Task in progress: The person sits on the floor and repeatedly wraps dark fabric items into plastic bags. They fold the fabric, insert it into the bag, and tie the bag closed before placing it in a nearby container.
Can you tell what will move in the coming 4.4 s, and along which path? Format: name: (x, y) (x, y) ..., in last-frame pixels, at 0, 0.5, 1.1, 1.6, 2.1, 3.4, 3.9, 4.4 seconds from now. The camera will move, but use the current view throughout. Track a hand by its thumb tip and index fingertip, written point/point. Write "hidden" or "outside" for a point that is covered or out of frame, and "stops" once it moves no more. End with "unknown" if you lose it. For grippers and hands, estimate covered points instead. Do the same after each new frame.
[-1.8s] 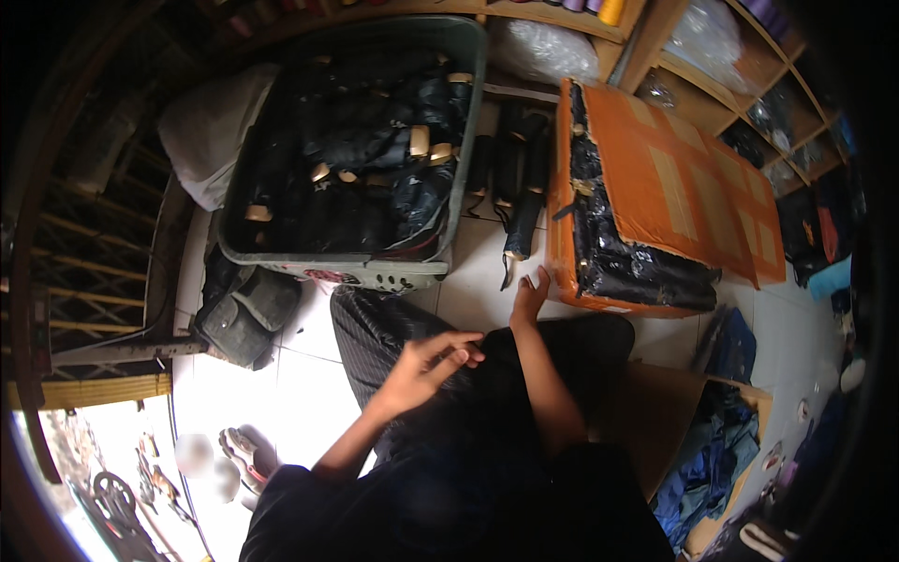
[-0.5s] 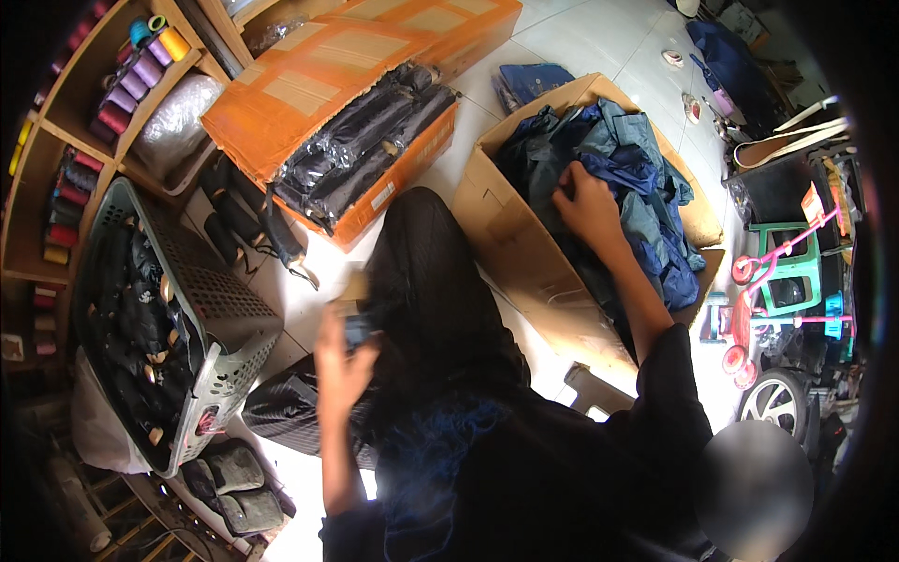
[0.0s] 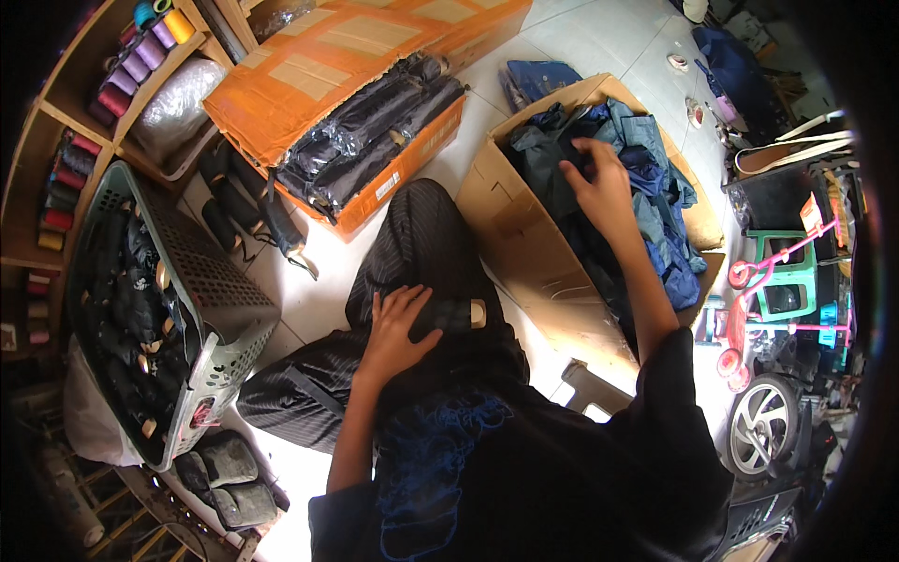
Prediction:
folded dark teal umbrella with wooden handle: (438, 315) (416, 324) hidden hidden hidden hidden hidden hidden
teal fabric umbrella sleeve: (573, 155) (503, 171) (370, 322) (359, 349) (358, 358) (347, 377) (355, 339) (347, 291)
left hand: (431, 331)/(427, 293) (396, 302)/(380, 267) (375, 330)/(365, 315) (369, 355)/(355, 344) (326, 342)/(329, 338) (313, 351)/(320, 346) (336, 341)/(345, 342) (343, 349)/(324, 331)
right hand: (564, 163)/(576, 144) (529, 178)/(535, 161) (398, 321)/(388, 294) (371, 335)/(370, 320) (363, 322)/(370, 315) (362, 349)/(360, 345) (367, 277)/(358, 286) (361, 289)/(355, 286)

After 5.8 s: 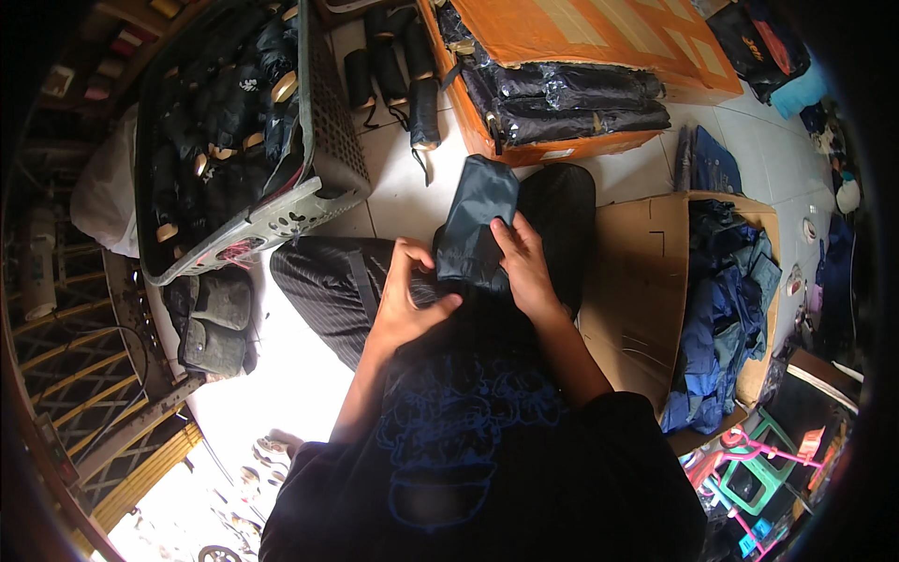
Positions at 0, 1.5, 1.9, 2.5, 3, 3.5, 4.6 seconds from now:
folded dark teal umbrella with wooden handle: hidden (497, 301) (496, 291) (489, 271) (488, 272) (494, 268) (486, 282)
teal fabric umbrella sleeve: (476, 225) (455, 258) (443, 245) (449, 218) (457, 213) (434, 206) (434, 198)
left hand: (445, 283)/(425, 258) (450, 269)/(449, 265) (454, 265)/(450, 265) (457, 266)/(449, 245) (443, 254)/(436, 253) (431, 248)/(426, 235) (464, 243)/(454, 226)
right hand: (484, 224)/(483, 222) (497, 329)/(485, 260) (493, 318)/(492, 259) (492, 294)/(497, 232) (502, 292)/(495, 237) (492, 293)/(501, 224) (472, 321)/(493, 228)

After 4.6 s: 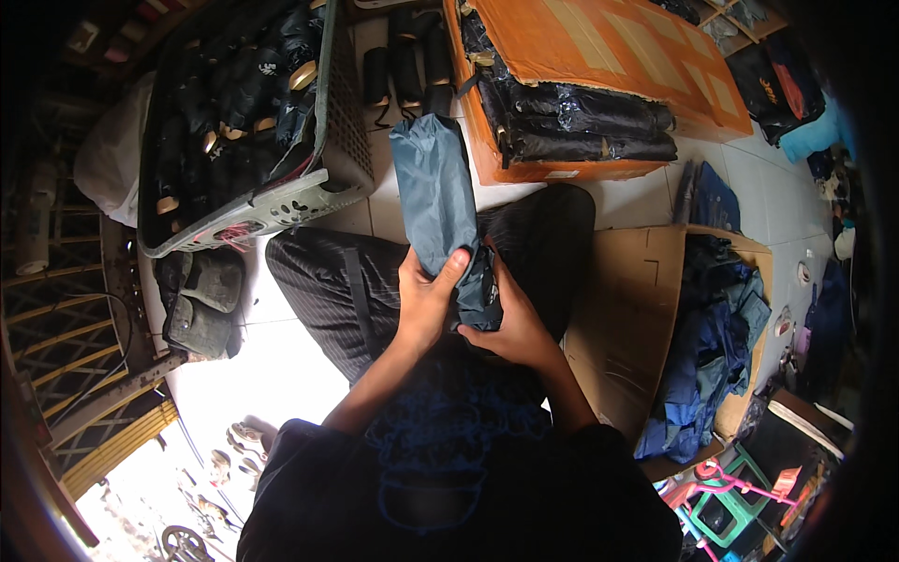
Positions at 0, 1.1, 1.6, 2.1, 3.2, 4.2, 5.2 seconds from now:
teal fabric umbrella sleeve: (437, 204) (436, 214) (443, 223) (421, 226) (400, 226) (445, 290) (441, 206)
left hand: (462, 251)/(454, 233) (474, 278)/(469, 258) (452, 264)/(451, 242) (423, 259)/(432, 246) (448, 273)/(455, 261) (476, 294)/(410, 264) (449, 284)/(451, 230)
right hand: (461, 330)/(492, 240) (467, 326)/(503, 233) (464, 333)/(492, 238) (462, 332)/(493, 238) (457, 333)/(496, 251) (467, 330)/(513, 252) (474, 321)/(519, 245)

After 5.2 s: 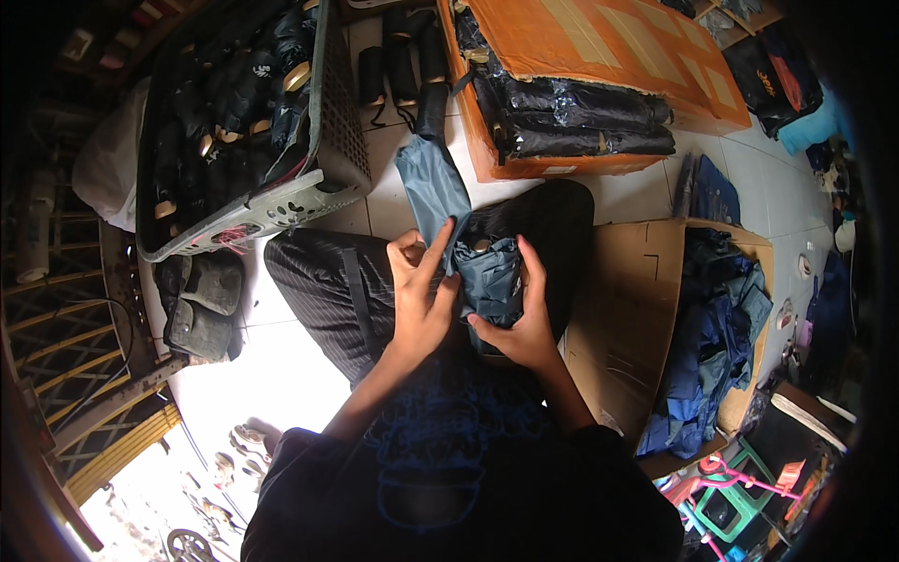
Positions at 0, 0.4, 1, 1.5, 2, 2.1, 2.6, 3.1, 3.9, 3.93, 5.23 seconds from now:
folded dark teal umbrella with wooden handle: (490, 284) (490, 286) (509, 280) (497, 296) (500, 298) (501, 298) (495, 296) (491, 303) (489, 295) (489, 295) (465, 287)
teal fabric umbrella sleeve: (438, 204) (460, 216) (447, 202) (425, 197) (449, 200) (446, 198) (436, 200) (456, 202) (439, 202) (439, 202) (445, 194)
left hand: (447, 282)/(449, 228) (426, 259)/(424, 239) (473, 273)/(462, 257) (482, 279)/(468, 241) (492, 285)/(488, 258) (493, 285)/(490, 257) (489, 286)/(467, 238) (496, 299)/(492, 265) (484, 284)/(481, 263) (484, 285)/(481, 262) (484, 256)/(484, 234)
right hand: (473, 319)/(517, 242) (473, 317)/(508, 248) (484, 310)/(528, 243) (477, 326)/(515, 246) (478, 331)/(516, 248) (477, 333)/(514, 248) (466, 333)/(513, 242) (468, 334)/(498, 255) (464, 333)/(510, 251) (463, 334)/(507, 253) (476, 291)/(453, 276)

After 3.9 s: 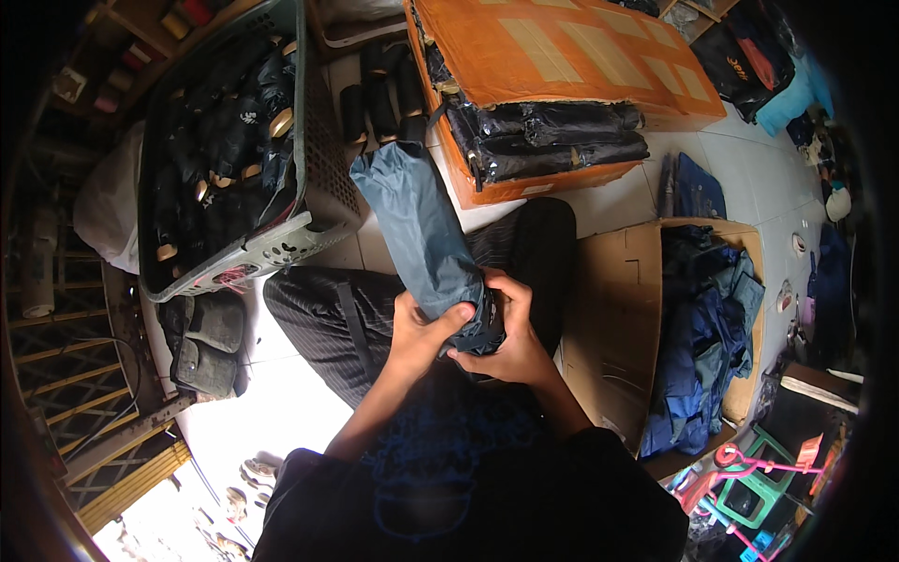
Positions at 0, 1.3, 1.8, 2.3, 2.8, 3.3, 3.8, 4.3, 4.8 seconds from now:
folded dark teal umbrella with wooden handle: (473, 316) (450, 311) (445, 306) (448, 304) (437, 288) (440, 295) (426, 289) (411, 287) (417, 287)
teal fabric umbrella sleeve: (420, 233) (424, 226) (425, 241) (432, 243) (410, 215) (417, 251) (405, 240) (385, 249) (398, 255)
left hand: (467, 307)/(463, 286) (462, 280)/(463, 260) (469, 302)/(474, 280) (466, 300)/(474, 280) (455, 274)/(453, 250) (446, 301)/(448, 287) (434, 284)/(438, 267) (393, 281)/(422, 248) (426, 288)/(424, 262)
right hand: (453, 354)/(486, 275) (462, 313)/(440, 302) (452, 318)/(448, 291) (449, 309)/(448, 282) (444, 318)/(447, 284) (443, 314)/(446, 288) (445, 304)/(448, 265) (441, 297)/(415, 286) (440, 306)/(429, 266)

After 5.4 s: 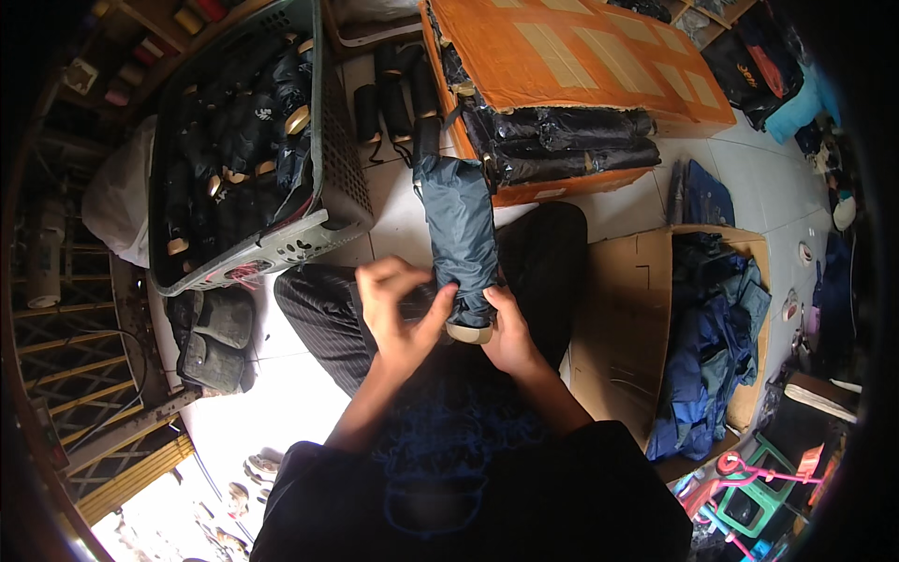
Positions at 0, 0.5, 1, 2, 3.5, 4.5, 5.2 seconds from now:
folded dark teal umbrella with wooden handle: (465, 264) (470, 259) (463, 256) (464, 257) (451, 257) (452, 255) (446, 249)
teal fabric umbrella sleeve: (459, 232) (465, 229) (455, 233) (458, 235) (445, 238) (445, 240) (441, 233)
left hand: (452, 289)/(423, 264) (451, 283)/(448, 277) (442, 292)/(437, 284) (453, 311)/(450, 304) (430, 290)/(430, 280) (442, 282)/(437, 268) (442, 289)/(443, 279)
right hand: (485, 287)/(465, 256) (476, 280)/(477, 257) (498, 263)/(460, 289) (499, 272)/(465, 280) (462, 290)/(467, 266) (463, 280)/(467, 268) (454, 281)/(465, 262)

